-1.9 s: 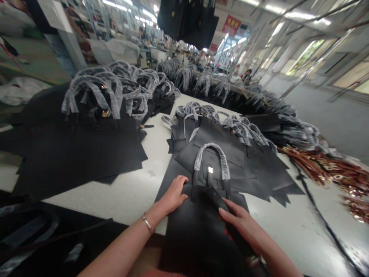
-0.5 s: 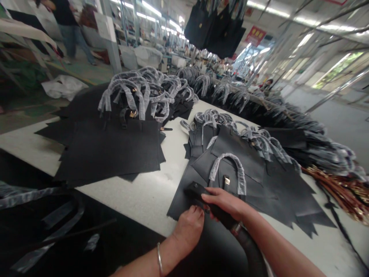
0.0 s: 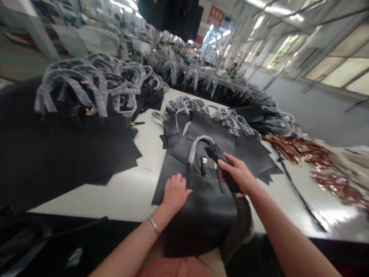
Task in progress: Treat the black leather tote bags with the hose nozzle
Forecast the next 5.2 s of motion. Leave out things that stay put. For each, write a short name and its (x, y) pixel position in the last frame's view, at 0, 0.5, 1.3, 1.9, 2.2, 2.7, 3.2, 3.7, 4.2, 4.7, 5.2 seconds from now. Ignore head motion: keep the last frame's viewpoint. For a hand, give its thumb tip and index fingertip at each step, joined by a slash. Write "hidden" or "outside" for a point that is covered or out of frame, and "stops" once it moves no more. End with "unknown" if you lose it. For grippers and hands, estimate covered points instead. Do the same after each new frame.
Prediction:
black hose nozzle: (221, 160) (298, 262) (300, 262) (259, 221) (242, 200) (268, 208) (319, 257) (262, 229) (251, 211) (247, 198) (235, 195)
black leather tote bag: (199, 208) (203, 213) (204, 208) (209, 219) (207, 217) (210, 215) (211, 221) (211, 226) (212, 226) (213, 224) (210, 222)
left hand: (190, 190)/(184, 186) (194, 179)/(188, 177) (195, 176)/(192, 170) (192, 188)/(197, 185) (192, 188)/(197, 186) (201, 172)/(206, 167) unknown
right hand: (217, 163)/(216, 157) (296, 258)/(290, 249) (302, 262)/(297, 252) (261, 223)/(255, 213) (241, 197)/(237, 195) (271, 212)/(265, 201) (325, 263)/(314, 248) (266, 234)/(258, 222) (252, 211)/(246, 208) (247, 201)/(242, 193) (235, 193)/(234, 198)

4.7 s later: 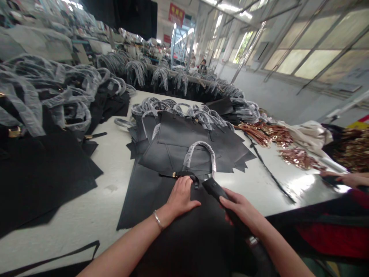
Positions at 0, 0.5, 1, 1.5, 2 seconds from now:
black hose nozzle: (219, 194) (207, 193) (200, 195) (191, 196) (204, 183)
black leather tote bag: (190, 231) (187, 229) (180, 227) (175, 229) (182, 229)
left hand: (199, 202)/(194, 185) (176, 180)/(178, 171) (182, 171)/(180, 174) stops
right hand: (218, 198)/(215, 189) (206, 192)/(207, 197) (199, 197)/(196, 187) (191, 198)/(187, 192) (200, 187)/(200, 179)

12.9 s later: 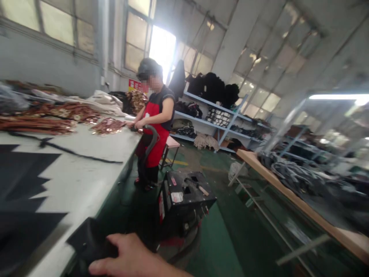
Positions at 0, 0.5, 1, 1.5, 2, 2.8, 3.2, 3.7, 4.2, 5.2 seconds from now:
black hose nozzle: (91, 242) (92, 243) (92, 244) (98, 224) (71, 258) (62, 226) (61, 236) (43, 265) (4, 270) outside

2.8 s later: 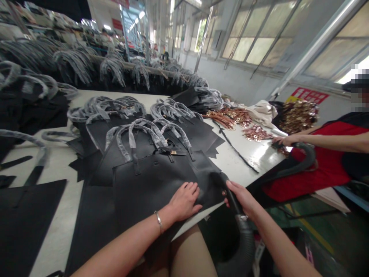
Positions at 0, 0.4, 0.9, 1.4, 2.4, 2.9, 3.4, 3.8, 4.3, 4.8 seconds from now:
black hose nozzle: (227, 190) (226, 196) (219, 203) (213, 190) (189, 180) (194, 190) (208, 184) (207, 194) (203, 197) (204, 197)
black leather tote bag: (159, 196) (159, 199) (161, 198) (173, 220) (169, 218) (169, 222) (169, 227) (167, 227) stops
left hand: (202, 208)/(201, 191) (202, 208)/(198, 202) (195, 190)/(200, 191) (210, 220)/(215, 219) (173, 181)/(170, 160) (174, 180)/(172, 161) (179, 183)/(180, 181) (183, 181)/(180, 184) (184, 179)/(185, 182) (186, 185)/(184, 184)
right hand: (226, 184)/(225, 188) (224, 191)/(223, 194) (224, 208)/(219, 198) (217, 195)/(215, 187) (191, 177)/(190, 180) (197, 187)/(195, 185) (210, 186)/(208, 181) (210, 199)/(209, 191) (208, 202)/(207, 194) (209, 204)/(207, 195)

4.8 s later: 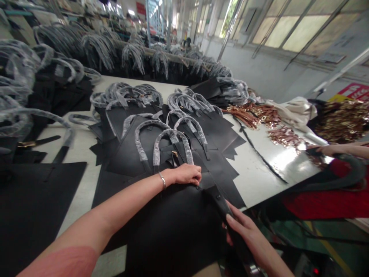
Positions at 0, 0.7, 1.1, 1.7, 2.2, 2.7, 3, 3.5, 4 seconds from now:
black hose nozzle: (219, 203) (220, 203) (209, 199) (221, 186) (219, 178) (212, 199) (214, 208) (197, 203) (191, 208)
black leather tote bag: (175, 227) (175, 231) (174, 230) (176, 227) (177, 226) (178, 235) (178, 234) (171, 241) (175, 243)
left hand: (199, 185)/(197, 183) (192, 181)/(195, 177) (188, 179)/(194, 173) (194, 184)/(197, 177) (194, 184)/(196, 177) (188, 180)/(195, 176) (184, 180)/(192, 175) (158, 195)/(165, 192) (162, 209)/(167, 209)
right hand: (226, 213)/(222, 200) (227, 213)/(221, 198) (214, 200)/(208, 194) (223, 184)/(223, 190) (223, 176)/(224, 181) (218, 200)/(213, 195) (220, 206)/(214, 200) (203, 207)/(199, 195) (191, 212)/(190, 200)

